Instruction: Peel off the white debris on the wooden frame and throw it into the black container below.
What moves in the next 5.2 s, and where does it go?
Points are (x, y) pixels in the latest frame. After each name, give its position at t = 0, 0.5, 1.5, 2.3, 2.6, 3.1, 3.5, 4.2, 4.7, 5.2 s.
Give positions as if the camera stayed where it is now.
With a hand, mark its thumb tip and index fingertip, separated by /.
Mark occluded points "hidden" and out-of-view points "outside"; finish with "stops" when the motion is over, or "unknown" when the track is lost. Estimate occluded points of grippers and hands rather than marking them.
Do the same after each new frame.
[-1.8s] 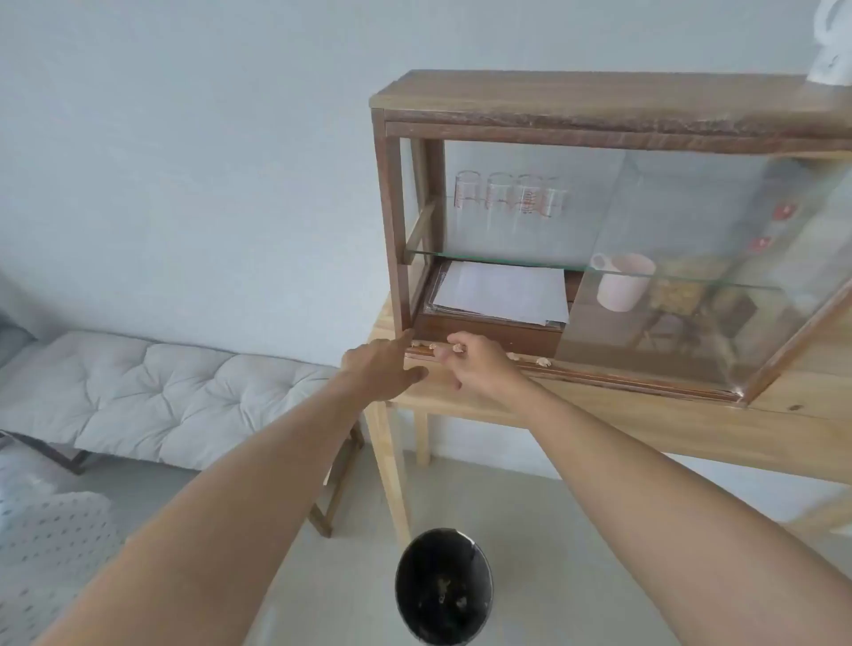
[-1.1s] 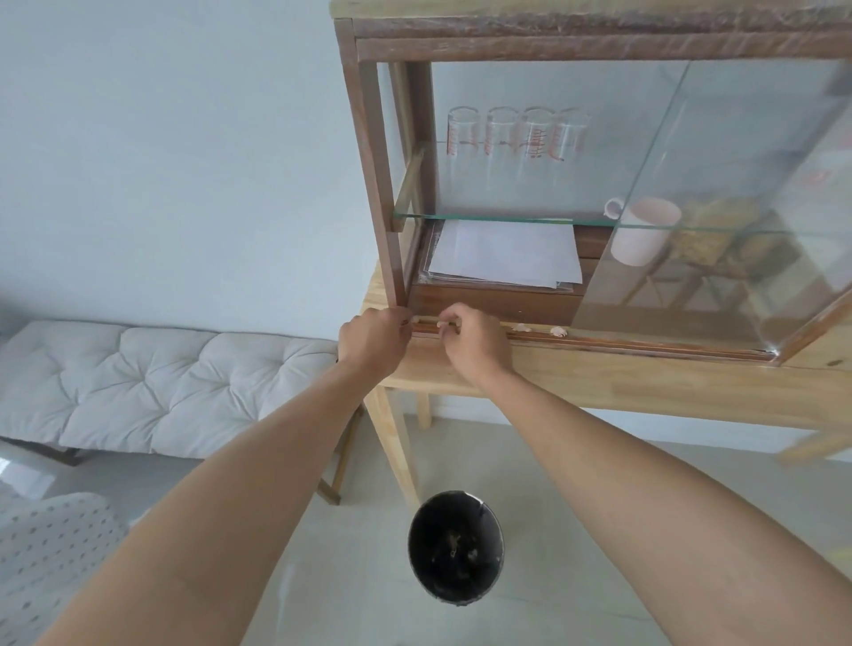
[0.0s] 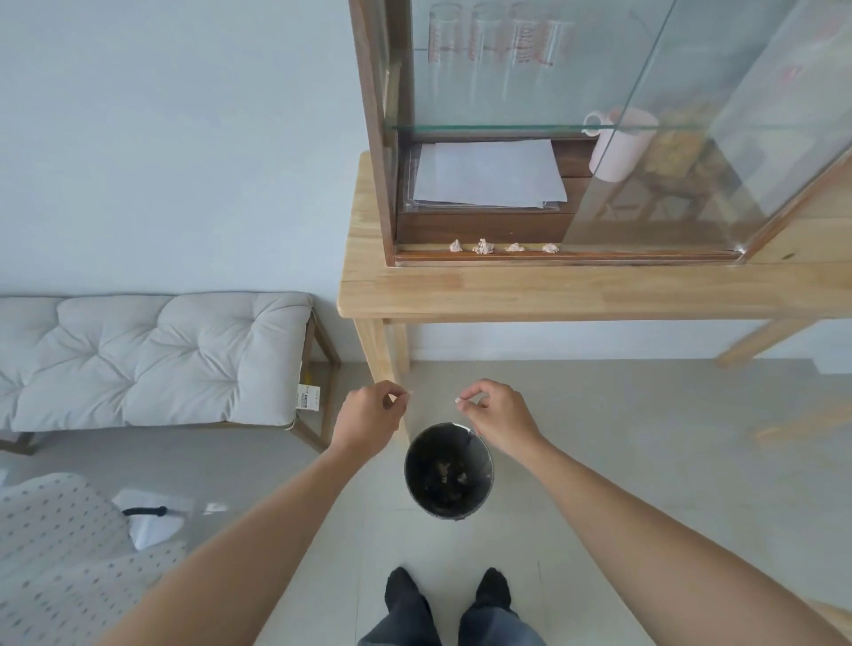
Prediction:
small white debris piece: (393, 397) (436, 431) hidden hidden hidden hidden hidden hidden hidden hidden
small white debris piece: (459, 400) (476, 416) hidden hidden hidden hidden hidden hidden hidden hidden
small white debris piece: (455, 246) (455, 246) (455, 246) (455, 246) (455, 246) (455, 246) (455, 248) (461, 309) (445, 386) hidden
small white debris piece: (482, 246) (482, 246) (482, 246) (482, 246) (482, 246) (482, 246) (482, 248) (494, 314) (490, 404) hidden
left hand: (405, 391)/(404, 397) (431, 409)/(428, 403) (423, 423)/(421, 417) (451, 343)/(443, 330) (447, 295)/(441, 282) (458, 238)/(452, 222) (456, 246)/(457, 246) (465, 306)/(462, 305) (455, 385)/(454, 383) (449, 406)/(447, 392)
right hand: (460, 402)/(462, 406) (478, 421)/(476, 420) (481, 431)/(480, 430) (483, 340)/(484, 333) (492, 294)/(492, 290) (483, 243)/(489, 232) (488, 248)/(486, 249) (494, 320)/(496, 322) (493, 405)/(495, 408) (489, 427)/(490, 414)

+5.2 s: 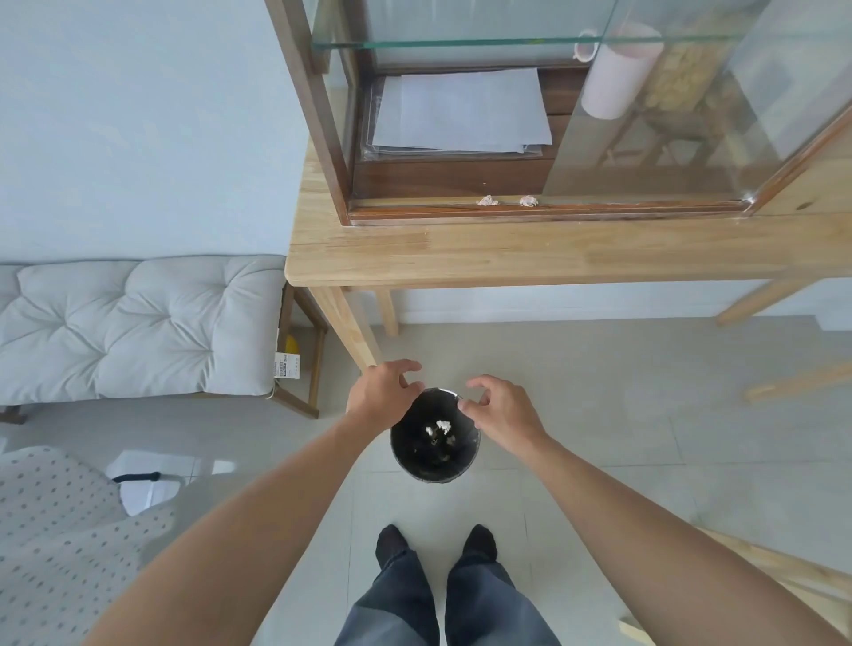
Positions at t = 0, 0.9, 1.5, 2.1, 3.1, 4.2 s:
small white debris piece: (487, 201) (487, 201) (487, 201) (492, 202) (431, 317) hidden
small white debris piece: (528, 201) (528, 201) (528, 201) (527, 202) (481, 328) hidden
left hand: (421, 380)/(419, 364) (439, 274)/(442, 256) (480, 203)/(482, 183) (489, 202)/(489, 201) (425, 316)/(425, 319) (407, 368)/(407, 354)
right hand: (462, 401)/(465, 386) (493, 276)/(493, 268) (528, 211)/(528, 183) (536, 201)/(526, 205) (482, 327)/(479, 334) (476, 380)/(471, 371)

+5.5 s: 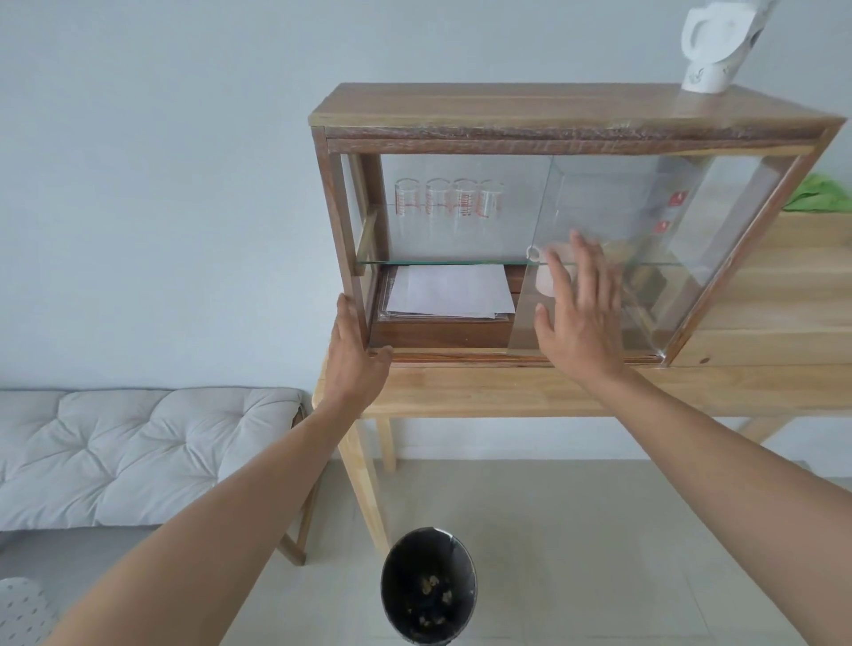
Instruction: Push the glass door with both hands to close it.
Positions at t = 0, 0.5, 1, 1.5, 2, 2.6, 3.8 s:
sliding glass door: (623, 260) (624, 258) (584, 257) (552, 258) (545, 258) (523, 257) (451, 256)
left hand: (386, 349)/(343, 295) (388, 352)/(344, 293) (389, 356)/(343, 294) (385, 359)/(344, 299) (385, 357)/(345, 299) (387, 357)/(344, 301) (372, 364)/(344, 299)
right hand: (549, 306)/(557, 251) (564, 287)/(597, 213) (504, 288)/(524, 206) (483, 287)/(495, 198) (472, 286)/(482, 196) (449, 285)/(460, 194) (381, 280)/(381, 194)

